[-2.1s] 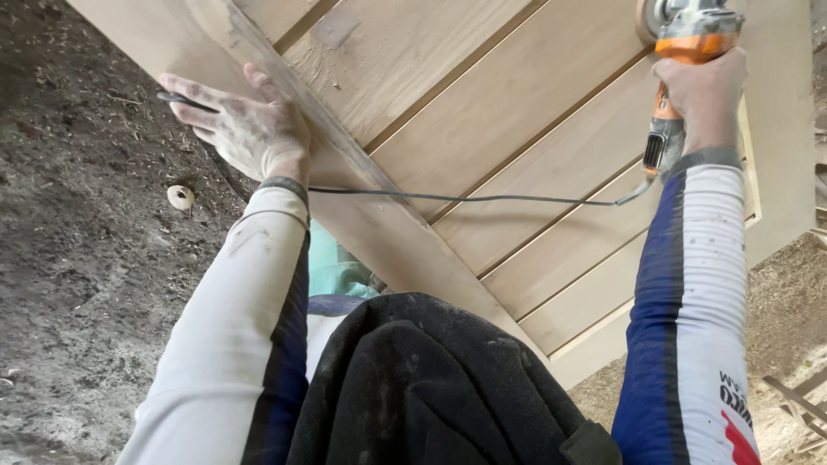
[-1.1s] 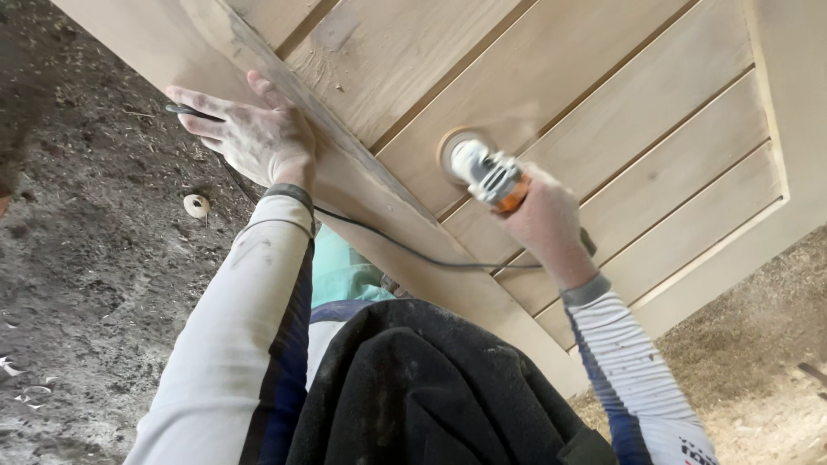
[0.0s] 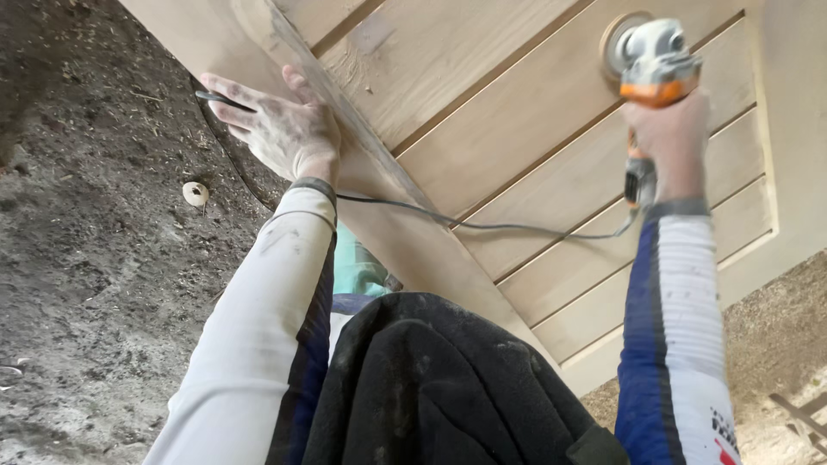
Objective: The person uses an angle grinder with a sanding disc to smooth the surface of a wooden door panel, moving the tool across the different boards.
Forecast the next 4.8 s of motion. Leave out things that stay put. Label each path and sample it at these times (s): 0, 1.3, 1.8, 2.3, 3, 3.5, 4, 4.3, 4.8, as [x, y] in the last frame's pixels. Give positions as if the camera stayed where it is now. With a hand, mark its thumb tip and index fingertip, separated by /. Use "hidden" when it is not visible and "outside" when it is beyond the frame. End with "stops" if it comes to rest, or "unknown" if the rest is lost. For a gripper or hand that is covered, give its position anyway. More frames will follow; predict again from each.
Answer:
orange and grey corded angle grinder: [656, 80] [634, 92] [719, 40] [529, 148] [519, 146] [624, 79] [706, 40] [614, 108] [499, 164]
left hand: [282, 68]/[194, 78] [284, 68]/[195, 77] [288, 68]/[195, 73] [281, 61]/[190, 75] [273, 69]/[183, 83] [277, 76]/[185, 86] [284, 79]/[192, 87] [279, 74]/[186, 86] [275, 77]/[184, 91]
right hand: [625, 107]/[652, 95] [610, 120]/[632, 87] [691, 53]/[721, 35] [511, 178]/[541, 141] [499, 177]/[530, 136] [595, 111]/[613, 90] [677, 68]/[702, 50] [588, 140]/[605, 133] [483, 188]/[513, 154]

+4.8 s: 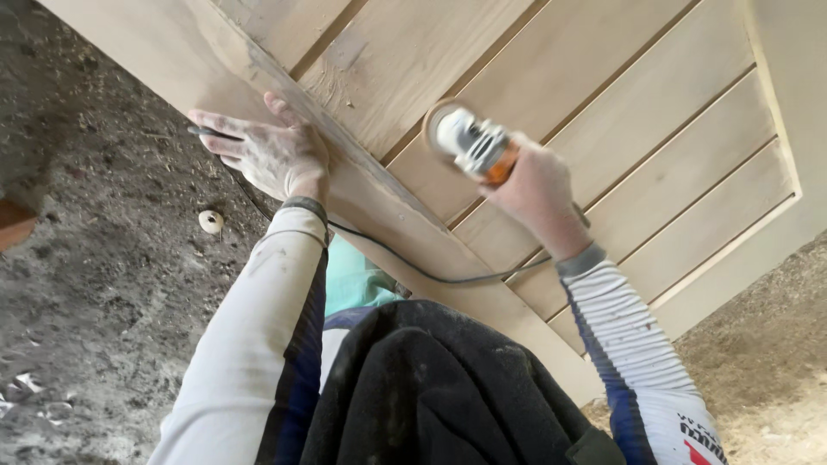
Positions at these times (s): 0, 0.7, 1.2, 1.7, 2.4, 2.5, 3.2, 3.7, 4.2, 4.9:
orange and grey corded angle grinder: [487, 154] [629, 23] [465, 146] [595, 42] [560, 108] [528, 138] [682, 38] [540, 103] [440, 174] [376, 131]
left hand: [266, 89]/[182, 110] [261, 89]/[178, 114] [263, 86]/[185, 111] [267, 82]/[182, 106] [270, 82]/[190, 108] [274, 94]/[205, 120] [279, 87]/[200, 115] [269, 88]/[190, 116] [154, 43]/[100, 86] [165, 63]/[114, 104]
right hand: [474, 178]/[500, 142] [600, 53]/[644, 32] [462, 177]/[479, 135] [575, 78]/[604, 42] [544, 141]/[574, 131] [516, 168]/[544, 137] [650, 67]/[680, 58] [521, 139]/[548, 128] [427, 199]/[452, 164] [374, 161]/[397, 128]

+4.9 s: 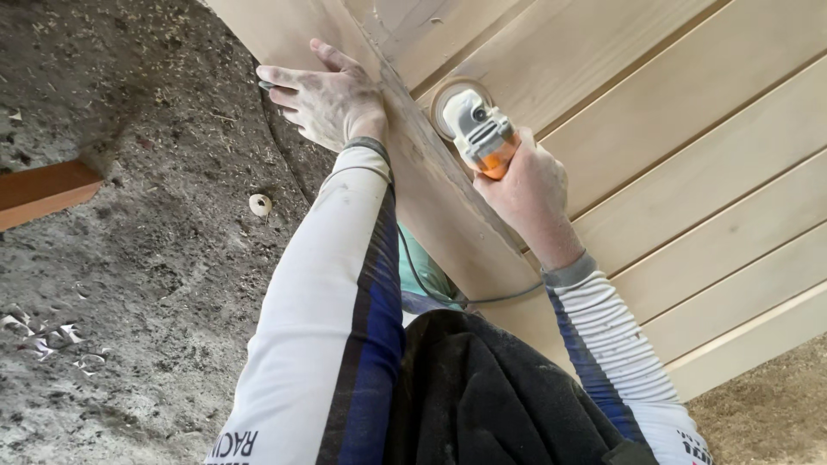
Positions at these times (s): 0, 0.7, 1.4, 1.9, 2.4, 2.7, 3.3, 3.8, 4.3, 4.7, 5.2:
orange and grey corded angle grinder: [487, 142] [491, 136] [568, 166] [548, 192] [631, 152] [692, 132] [780, 49] [594, 162] [541, 179] [590, 148] [676, 103]
left hand: [314, 42]/[256, 70] [307, 36]/[250, 66] [313, 35]/[253, 63] [327, 44]/[266, 66] [329, 48]/[266, 63] [332, 54]/[271, 71] [330, 50]/[269, 71] [335, 52]/[273, 74] stops
right hand: [477, 170]/[508, 144] [480, 167]/[515, 141] [548, 192]/[581, 170] [534, 216]/[564, 192] [606, 180]/[638, 155] [659, 158]/[690, 138] [744, 76]/[780, 62] [573, 191]/[610, 163] [525, 204]/[551, 168] [568, 175]/[600, 144] [646, 133]/[673, 109]

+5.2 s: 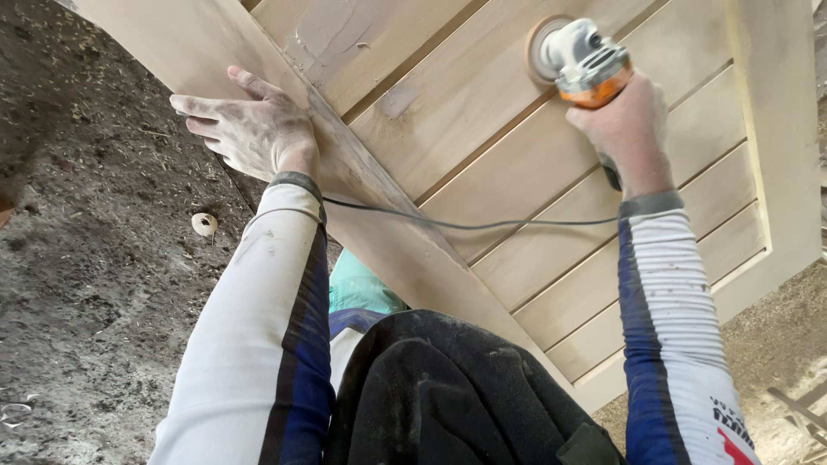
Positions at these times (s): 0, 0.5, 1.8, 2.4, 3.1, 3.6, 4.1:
orange and grey corded angle grinder: [593, 75] [682, 10] [486, 129] [589, 60] outside [477, 145] [453, 135]
right hand: [569, 108]/[592, 81] [656, 32]/[702, 12] [472, 159]/[497, 123] [563, 95]/[586, 63] [643, 29]/[678, 10] [464, 174]/[485, 133] [444, 167]/[461, 124]

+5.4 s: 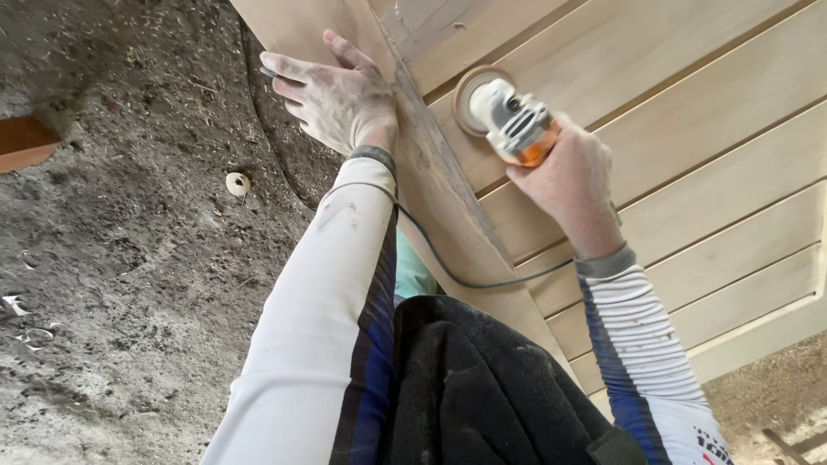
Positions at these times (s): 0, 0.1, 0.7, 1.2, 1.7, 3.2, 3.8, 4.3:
orange and grey corded angle grinder: [522, 132] [543, 125] [512, 135] [586, 95] [688, 41] [622, 107] [796, 31] [566, 152]
right hand: [509, 164]/[537, 129] [521, 156]/[555, 125] [500, 167]/[530, 132] [562, 125]/[591, 91] [657, 73]/[687, 40] [593, 138]/[633, 99] [756, 51]/[794, 40] [543, 179]/[579, 150]

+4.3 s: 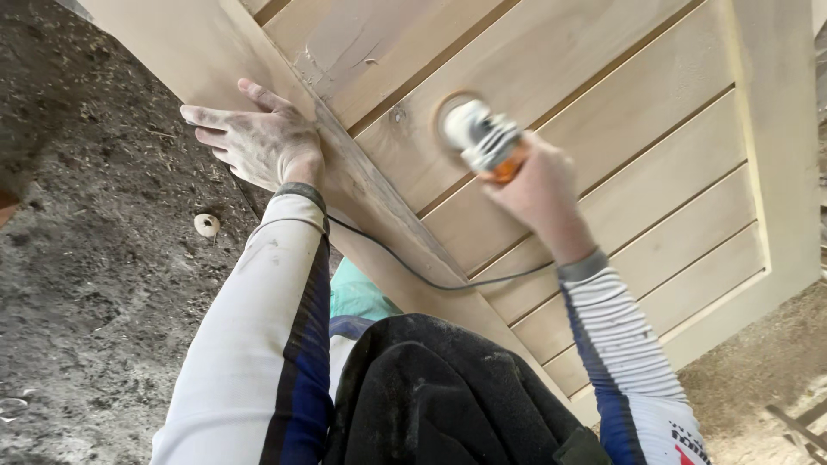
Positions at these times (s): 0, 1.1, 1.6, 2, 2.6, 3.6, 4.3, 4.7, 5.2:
orange and grey corded angle grinder: [495, 150] [640, 46] [454, 154] [445, 155] [427, 152] [405, 154] [421, 160] [417, 155] [442, 176]
left hand: [239, 81]/[175, 109] [216, 68]/[150, 103] [222, 116]/[169, 146] [146, 54]/[95, 76] [154, 32]/[95, 64] [110, 31]/[28, 59] [110, 40]/[45, 56] [140, 42]/[73, 50] [149, 41]/[87, 53]
right hand: [479, 180]/[507, 146] [607, 79]/[634, 72] [441, 188]/[468, 160] [432, 186]/[466, 157] [418, 181]/[450, 152] [400, 180]/[436, 148] [417, 192]/[446, 163] [412, 189]/[442, 162] [434, 205]/[464, 179]

